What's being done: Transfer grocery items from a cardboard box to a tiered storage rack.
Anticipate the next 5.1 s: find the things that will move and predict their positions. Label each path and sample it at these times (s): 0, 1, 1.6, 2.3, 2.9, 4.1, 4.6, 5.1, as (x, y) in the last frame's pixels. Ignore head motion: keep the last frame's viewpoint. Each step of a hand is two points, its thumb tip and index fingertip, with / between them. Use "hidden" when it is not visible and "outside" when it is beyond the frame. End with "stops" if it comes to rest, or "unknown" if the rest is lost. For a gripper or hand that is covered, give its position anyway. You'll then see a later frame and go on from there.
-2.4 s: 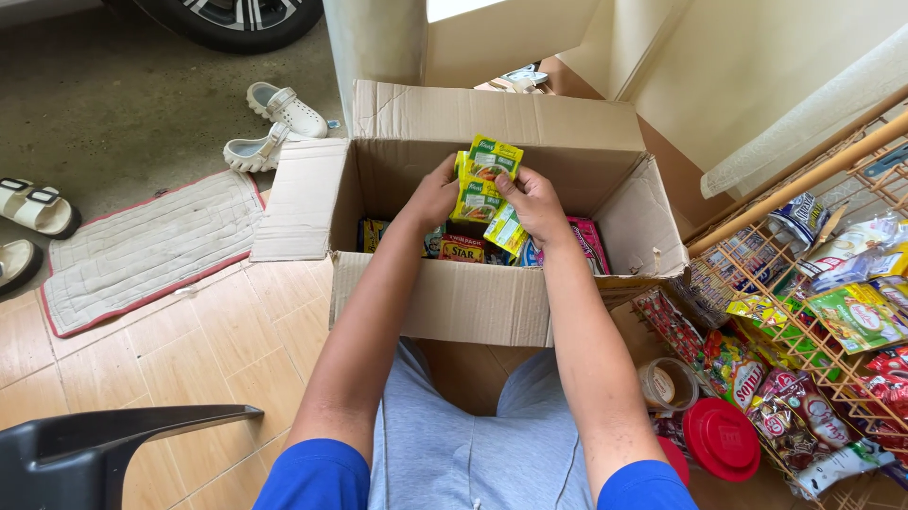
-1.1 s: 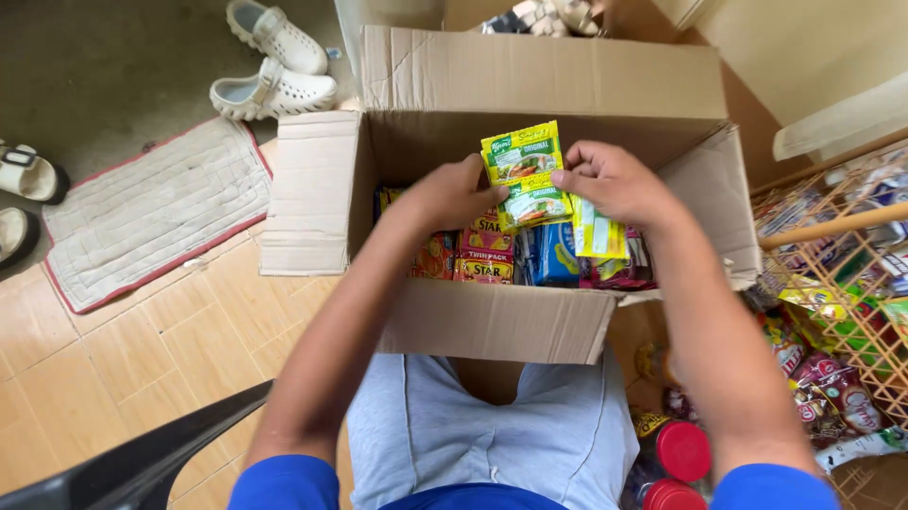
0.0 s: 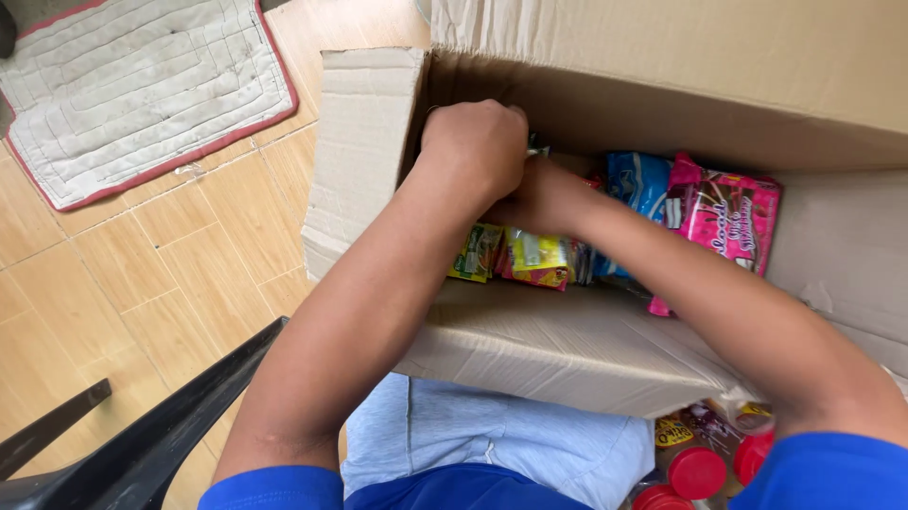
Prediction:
yellow-green Knorr sachet strip: (533, 249) (577, 233) (654, 226) (660, 258) (616, 260) (663, 268) (628, 253) (673, 213)
left hand: (508, 155)/(500, 139) (579, 175)/(582, 175) (579, 217)/(565, 200) (588, 280)/(620, 253) (597, 226)/(614, 218) (665, 333)/(655, 317) (631, 235)/(617, 181) (591, 249)/(551, 240)
right hand: (485, 214)/(482, 197) (684, 222)/(640, 215) (786, 248)/(748, 200) (693, 284)/(745, 228) (650, 271)/(639, 228) (631, 227)/(633, 263) (690, 250)/(644, 219) (727, 245)/(711, 218)

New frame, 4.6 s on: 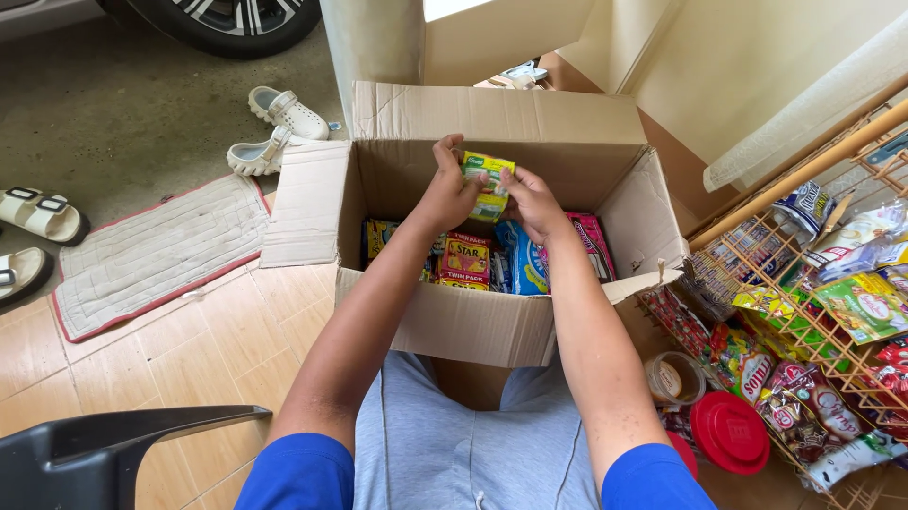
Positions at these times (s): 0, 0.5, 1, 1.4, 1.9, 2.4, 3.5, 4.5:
yellow-green Knorr sachet strip: (485, 184) (504, 167) (499, 192) (491, 186) (498, 191) (490, 195) (454, 264) (426, 245)
left hand: (480, 171)/(456, 138) (481, 214)/(461, 225) (471, 182)/(475, 210) (482, 185)/(483, 184) (494, 193)/(480, 191) (480, 196)/(466, 182) (383, 184)/(383, 172) (393, 191)/(387, 178)
right hand: (509, 168)/(491, 171) (523, 159)/(513, 152) (519, 177)/(515, 166) (517, 171)/(504, 175) (513, 175)/(512, 169) (510, 185)/(510, 172) (429, 229)/(427, 221) (422, 227)/(427, 217)

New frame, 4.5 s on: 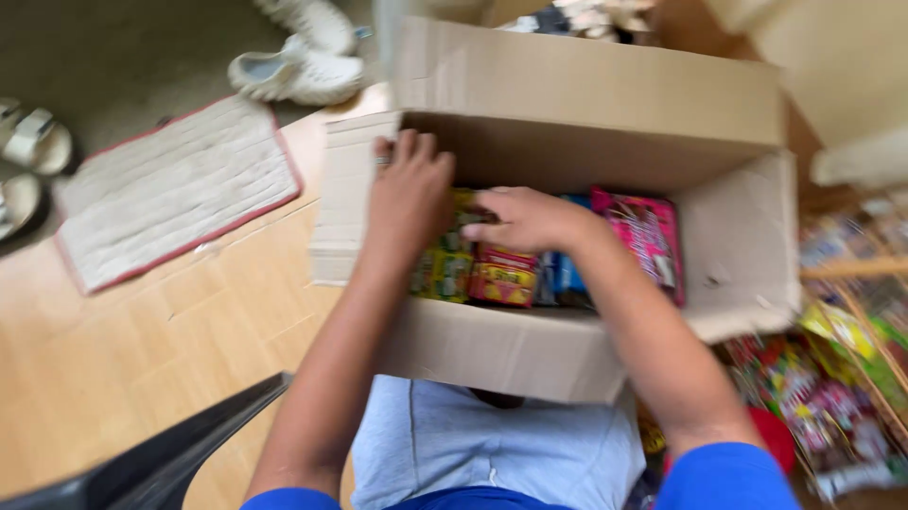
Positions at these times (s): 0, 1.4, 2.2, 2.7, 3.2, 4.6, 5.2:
dark blue Stateside pepper packet: outside outside outside outside outside (520, 214) (455, 224)
gold-brown sachet: hidden hidden hidden outside outside (611, 248) (521, 219)
left hand: (444, 192)/(438, 175) outside (888, 297)/(889, 277) outside outside (506, 210)/(489, 171) (442, 212)/(446, 196)
right hand: (475, 237)/(479, 218) outside outside outside outside (656, 253)/(648, 244) (526, 205)/(522, 198)

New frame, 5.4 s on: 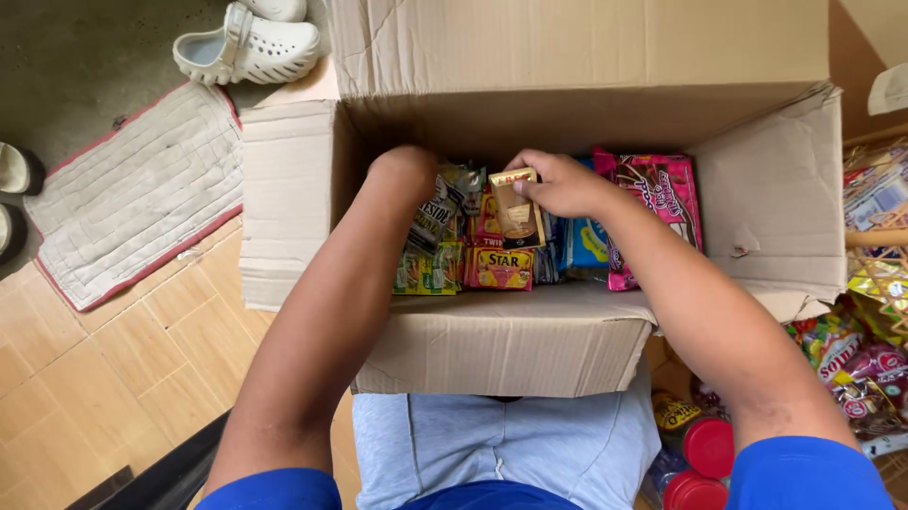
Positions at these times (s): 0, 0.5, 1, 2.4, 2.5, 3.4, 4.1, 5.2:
dark blue Stateside pepper packet: (434, 215) (432, 221) (429, 219) (408, 229) stops
gold-brown sachet: (516, 207) (494, 231) (487, 241) (485, 252) stops
small yellow Maggi sachet: (864, 290) (864, 290) (864, 290) (864, 290) (864, 290) (811, 344) outside outside
left hand: (416, 186)/(421, 177) (426, 196)/(416, 176) (437, 199)/(421, 177) (828, 376)/(840, 345) (826, 375)/(836, 343) (826, 352)/(817, 331) outside outside
right hand: (511, 185)/(507, 178) (500, 202)/(496, 187) (511, 212)/(514, 193) (813, 310)/(852, 299) (814, 307)/(844, 298) (817, 376)/(819, 368) outside outside

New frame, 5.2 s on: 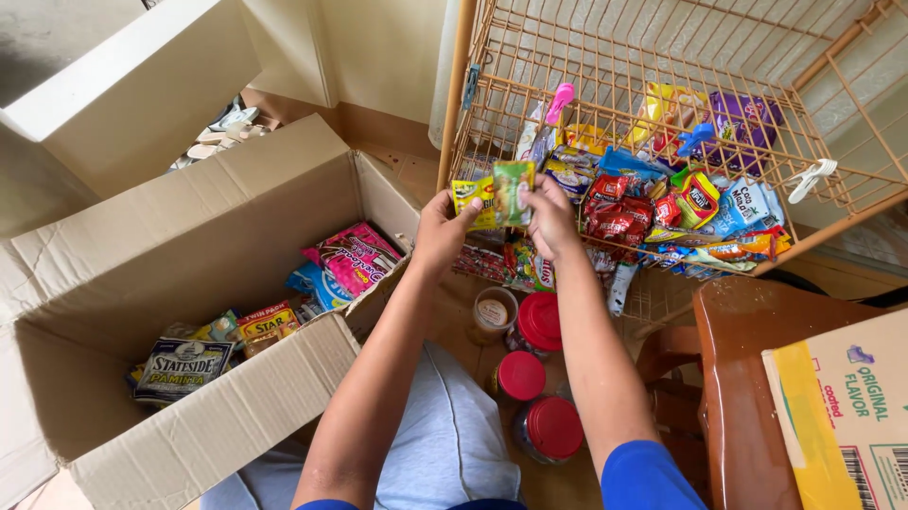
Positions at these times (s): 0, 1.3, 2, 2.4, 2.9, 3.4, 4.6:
small yellow Maggi sachet: (474, 201) (471, 207) (352, 219) (271, 257) (282, 255) (346, 235) (374, 243)
green-yellow seasoning sachet: (514, 191) (494, 214) hidden hidden hidden hidden hidden
cream-white sachet: hidden (506, 159) (357, 189) (320, 236) (344, 247) (364, 237) (348, 234)
left hand: (480, 204)/(478, 197) (482, 202)/(473, 191) (354, 221)/(350, 199) (278, 251)/(272, 246) (285, 252)/(271, 252) (341, 244)/(334, 235) (541, 193)/(546, 179)
right hand: (528, 191)/(527, 183) (512, 170)/(522, 156) (389, 220)/(386, 214) (327, 233)/(332, 232) (362, 248)/(366, 228) (358, 218)/(351, 219) (551, 193)/(560, 168)

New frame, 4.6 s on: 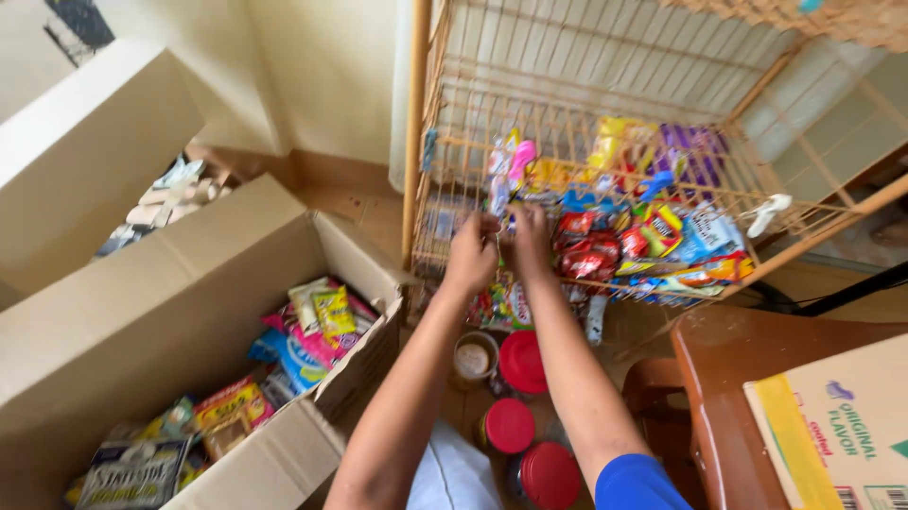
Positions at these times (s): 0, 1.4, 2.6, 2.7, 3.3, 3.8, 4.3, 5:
dark blue Stateside pepper packet: (133, 475) (133, 475) (124, 431) (102, 445) outside stops
left hand: (489, 237)/(492, 222) (109, 383)/(109, 371) (44, 435)/(56, 426) (46, 433)/(58, 426) (49, 430)/(62, 424) (41, 426)/(58, 420) stops
right hand: (501, 232)/(507, 206) (193, 317)/(192, 302) (192, 417)/(192, 386) (175, 426)/(169, 407) (133, 477)/(124, 476) (134, 487)/(121, 484) (135, 485)/(110, 461) (141, 486)/(110, 462)

